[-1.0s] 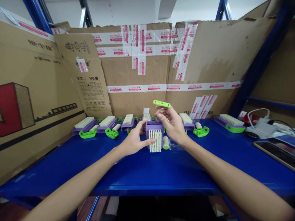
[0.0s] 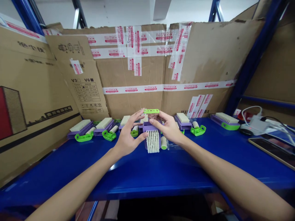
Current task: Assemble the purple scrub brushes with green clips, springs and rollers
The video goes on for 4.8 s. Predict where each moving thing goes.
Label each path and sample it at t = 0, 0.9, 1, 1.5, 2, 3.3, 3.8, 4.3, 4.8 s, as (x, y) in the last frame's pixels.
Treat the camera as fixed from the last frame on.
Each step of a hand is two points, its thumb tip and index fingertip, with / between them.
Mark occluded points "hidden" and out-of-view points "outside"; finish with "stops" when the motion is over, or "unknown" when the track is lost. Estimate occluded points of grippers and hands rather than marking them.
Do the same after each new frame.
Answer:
green plastic clip: (152, 111) (150, 117) (150, 117) (151, 120) stops
left hand: (148, 133)/(143, 112) (150, 119)/(148, 118) (150, 120)/(148, 118) (148, 122)/(149, 120) (148, 123)/(149, 121) (148, 125)/(147, 120) (146, 124)/(147, 120) (149, 125)/(148, 118) (145, 122)/(147, 121)
right hand: (150, 120)/(148, 116) (154, 116)/(153, 113) (154, 117)/(153, 114) (153, 121)/(153, 119) (154, 122)/(153, 120) (154, 122)/(151, 121) (155, 122)/(151, 121) stops

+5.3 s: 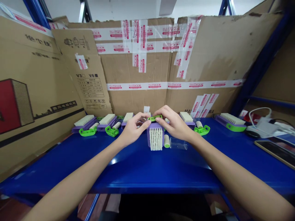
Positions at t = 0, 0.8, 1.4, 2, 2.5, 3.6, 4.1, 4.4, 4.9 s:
left hand: (151, 121)/(150, 119) (151, 122)/(150, 120) (151, 121)/(150, 120) (152, 121)/(150, 121) (151, 122)/(150, 120) (159, 139)/(152, 121) (159, 139)/(152, 121) (159, 142)/(153, 122) (158, 139)/(152, 123)
right hand: (157, 119)/(154, 118) (155, 121)/(155, 118) (155, 121)/(156, 121) (154, 122)/(157, 120) (154, 122)/(155, 120) (153, 125)/(157, 127) (153, 126)/(152, 128) (152, 126)/(154, 129) (155, 121)/(155, 124)

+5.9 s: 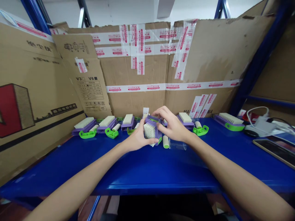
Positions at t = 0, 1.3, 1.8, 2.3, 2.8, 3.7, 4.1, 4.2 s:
white roller with green ends: (166, 142) (166, 142) (166, 142) (166, 142) (166, 142) (166, 141) (165, 140) (164, 136)
left hand: (159, 140)/(151, 118) (155, 137)/(152, 116) (156, 134)/(153, 119) (156, 136)/(152, 122) (159, 141)/(152, 123) (158, 139)/(151, 122) stops
right hand: (159, 124)/(152, 118) (156, 120)/(156, 121) (154, 123)/(156, 122) (154, 133)/(152, 119) (153, 134)/(158, 123) (165, 151)/(169, 142) (166, 148)/(168, 141) (163, 144)/(167, 137)

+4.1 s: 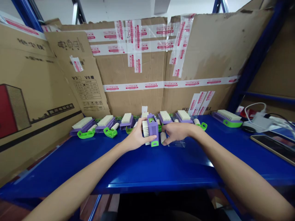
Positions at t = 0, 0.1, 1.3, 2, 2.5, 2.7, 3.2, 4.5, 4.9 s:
purple scrub brush with white bristles: (151, 130) (151, 130) (150, 130) (153, 132) (154, 133) stops
white roller with green ends: (164, 138) (163, 134) (159, 110) (159, 108) (157, 110) (155, 112) (155, 114) stops
right hand: (165, 146)/(167, 139) (161, 142)/(165, 135) (162, 120)/(156, 103) (162, 118)/(156, 101) (156, 110)/(155, 108) (155, 113)/(155, 111) (155, 115)/(156, 113) (155, 117)/(151, 112) (156, 116)/(150, 113)

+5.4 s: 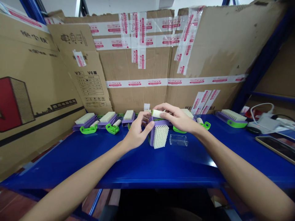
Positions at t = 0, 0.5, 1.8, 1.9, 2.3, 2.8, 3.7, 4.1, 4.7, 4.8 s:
right hand: (160, 113)/(154, 112) (158, 115)/(152, 114) (156, 115)/(151, 114) (156, 115)/(152, 113) (156, 116)/(152, 116) (157, 115)/(153, 116) (155, 117)/(153, 116) stops

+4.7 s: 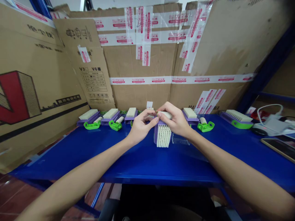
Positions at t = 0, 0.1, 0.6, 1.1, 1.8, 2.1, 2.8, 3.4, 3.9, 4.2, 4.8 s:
purple scrub brush with white bristles: (163, 133) (162, 133) (162, 134) (162, 133) (162, 134) (162, 133) (159, 132) (159, 131) (156, 131) stops
white roller with green ends: (165, 115) (165, 115) (165, 115) (165, 114) (166, 115) (166, 115) (160, 114) (158, 114) stops
left hand: (160, 118)/(157, 115) (160, 118)/(157, 115) (159, 118)/(156, 116) (161, 122)/(155, 115) (160, 120)/(158, 116) (160, 119)/(157, 116) (155, 118)/(157, 110) (155, 117)/(154, 114) stops

